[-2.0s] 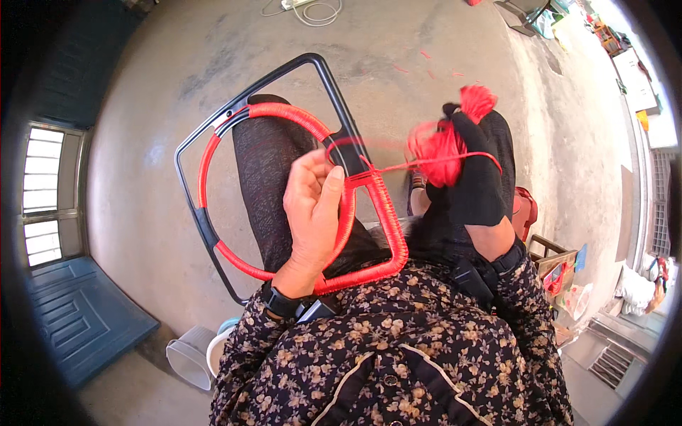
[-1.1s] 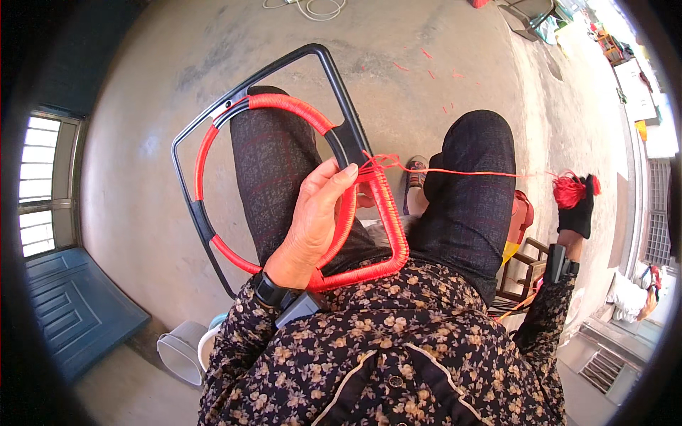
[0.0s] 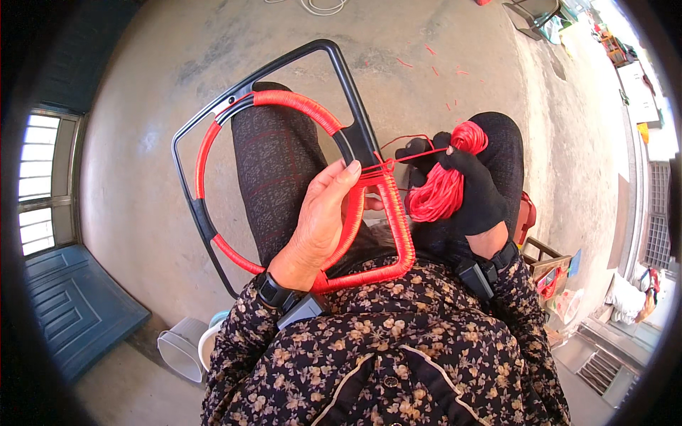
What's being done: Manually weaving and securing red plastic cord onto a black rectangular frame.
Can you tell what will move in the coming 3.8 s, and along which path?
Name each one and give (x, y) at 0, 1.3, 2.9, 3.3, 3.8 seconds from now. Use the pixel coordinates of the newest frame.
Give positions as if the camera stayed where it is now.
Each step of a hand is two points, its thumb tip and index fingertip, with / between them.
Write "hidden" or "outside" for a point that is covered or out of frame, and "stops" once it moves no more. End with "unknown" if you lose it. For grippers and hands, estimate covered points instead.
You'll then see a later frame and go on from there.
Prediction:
bundle of red plastic cord: (447, 175) (448, 180) (570, 180) (544, 195) (424, 173)
left hand: (352, 163)/(373, 155) (353, 178)/(360, 186) (359, 175)/(365, 165) stops
right hand: (452, 155)/(435, 143) (448, 161)/(438, 158) (576, 164)/(566, 148) (549, 189)/(537, 170) (401, 170)/(397, 163)

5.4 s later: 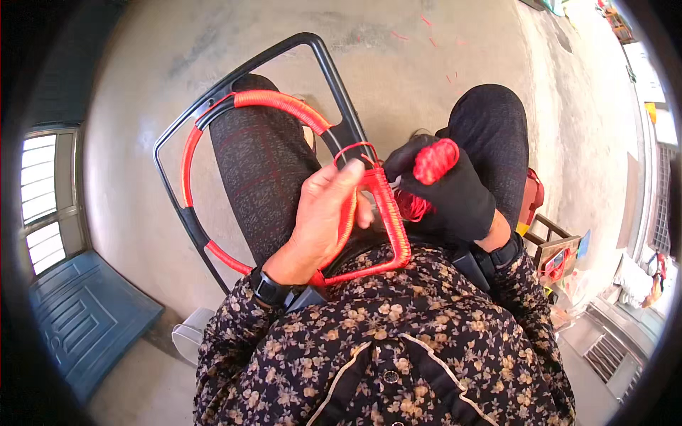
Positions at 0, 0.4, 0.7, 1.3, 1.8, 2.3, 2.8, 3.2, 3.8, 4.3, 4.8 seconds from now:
bundle of red plastic cord: (426, 177) (418, 171) (421, 172) (421, 158) (417, 168) (422, 176) (424, 173) (420, 185) (433, 165) (428, 182) (418, 179)
left hand: (358, 163)/(369, 169) (341, 170)/(352, 179) (350, 174)/(359, 182) (379, 164)/(382, 170) (382, 163)/(389, 167) (378, 169)/(386, 176) (386, 171)/(394, 172) (386, 173)/(395, 174) (378, 165)/(390, 171) (376, 164)/(393, 164) (379, 166)/(389, 172)
right hand: (399, 184)/(395, 169) (388, 175)/(389, 162) (394, 178)/(397, 166) (395, 160)/(403, 160) (400, 172)/(404, 158) (415, 180)/(391, 160) (423, 175)/(389, 157) (420, 171)/(405, 153) (417, 168)/(399, 144) (423, 181)/(393, 160) (418, 173)/(404, 158)

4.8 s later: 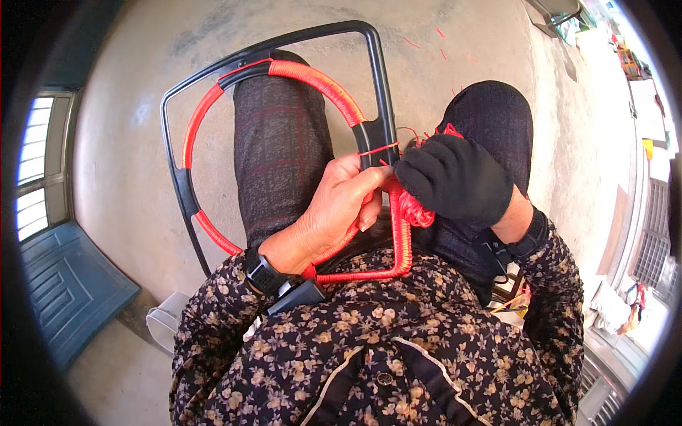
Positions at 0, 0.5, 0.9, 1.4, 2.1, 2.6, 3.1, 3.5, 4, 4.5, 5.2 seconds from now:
bundle of red plastic cord: (424, 186) (428, 182) (428, 188) (431, 169) (433, 187) (454, 175) (455, 175) (438, 172) (445, 181) (446, 187) (426, 157)
left hand: (387, 168)/(396, 175) (383, 168)/(386, 173) (388, 173)/(388, 178) (389, 169)/(393, 170) (369, 155)/(378, 163) (381, 167)/(380, 166) (380, 165)/(385, 161) (387, 166)/(386, 163) (384, 164)/(383, 169) (375, 155)/(379, 162) (377, 157)/(384, 165)
right hand: (424, 180)/(413, 163) (398, 188)/(403, 165) (405, 195)/(407, 176) (402, 161)/(399, 147) (407, 182)/(405, 170) (445, 149)/(442, 140) (434, 159)/(431, 138) (413, 173)/(408, 154) (425, 176)/(423, 159) (432, 164)/(433, 165) (400, 154)/(415, 150)

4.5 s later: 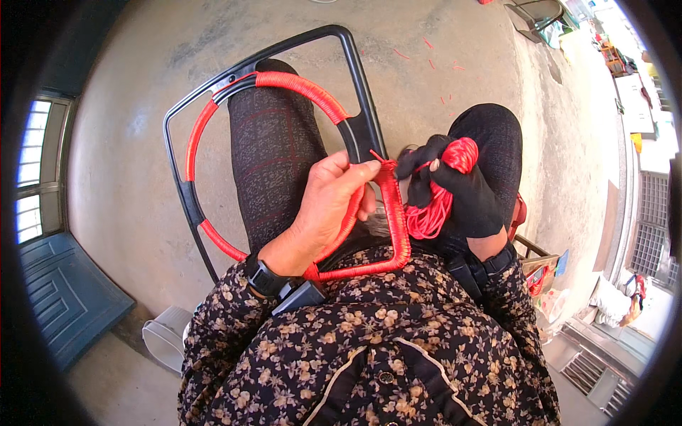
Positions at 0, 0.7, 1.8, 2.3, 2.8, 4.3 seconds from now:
bundle of red plastic cord: (441, 189) (421, 162) (563, 187) (446, 202) (325, 159) (474, 176)
left hand: (372, 161)/(377, 168) (375, 164)/(381, 171) (347, 154)/(357, 163) (350, 154)/(362, 157) (326, 158)/(324, 137) (354, 154)/(377, 164)
right hand: (427, 167)/(428, 169) (396, 159)/(410, 156) (552, 150)/(540, 140) (458, 212)/(450, 186) (417, 121)/(429, 90) (469, 149)/(456, 143)

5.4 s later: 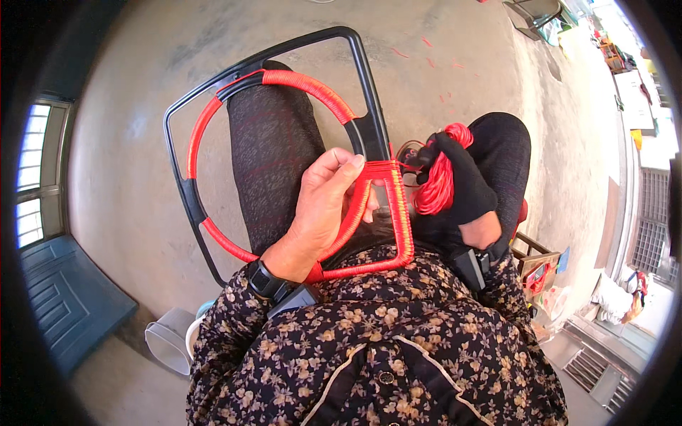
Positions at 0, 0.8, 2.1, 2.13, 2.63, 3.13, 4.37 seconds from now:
bundle of red plastic cord: (442, 170) (320, 126) (417, 154) (417, 154) (434, 158) (450, 166) (325, 158)
left hand: (355, 159)/(360, 169) (343, 160)/(357, 146) (359, 157)/(362, 151) (359, 157)/(362, 151) (360, 158)/(359, 156) (356, 154)/(361, 162) (321, 151)/(317, 129)
right hand: (449, 149)/(440, 146) (389, 158)/(385, 138) (393, 157)/(390, 148) (393, 157)/(391, 148) (411, 164)/(411, 152) (411, 171)/(413, 169) (382, 148)/(393, 101)

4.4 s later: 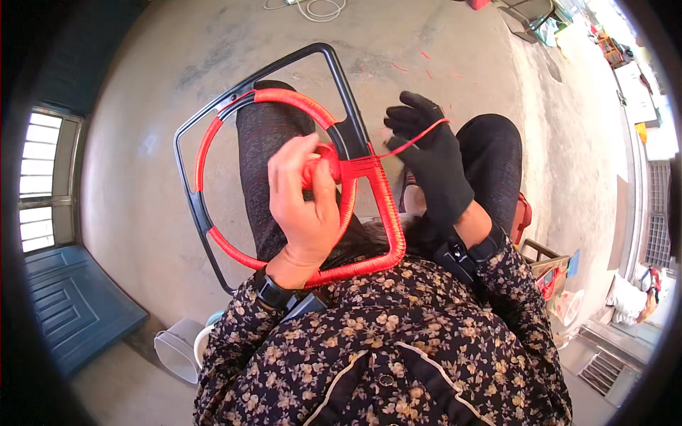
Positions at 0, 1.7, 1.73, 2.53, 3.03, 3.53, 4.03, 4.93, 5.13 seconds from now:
bundle of red plastic cord: (321, 167) (440, 163) (440, 163) (350, 141) (315, 150) (532, 148) (416, 169) (409, 172) (475, 170)
left hand: (318, 161)/(313, 141) (345, 163)/(353, 172) (344, 163)/(352, 172) (334, 157)/(339, 141) (343, 168)/(354, 158) (349, 158)/(358, 146) (353, 167)/(358, 157) (355, 165)/(358, 168) (345, 159)/(355, 166)
right hand: (378, 157)/(388, 111) (449, 125)/(443, 125) (448, 125)/(442, 127) (370, 148)/(356, 125) (373, 169)/(364, 145) (540, 143)/(527, 131) (392, 160)/(388, 149) (385, 174)/(383, 153) (490, 134)/(475, 122)

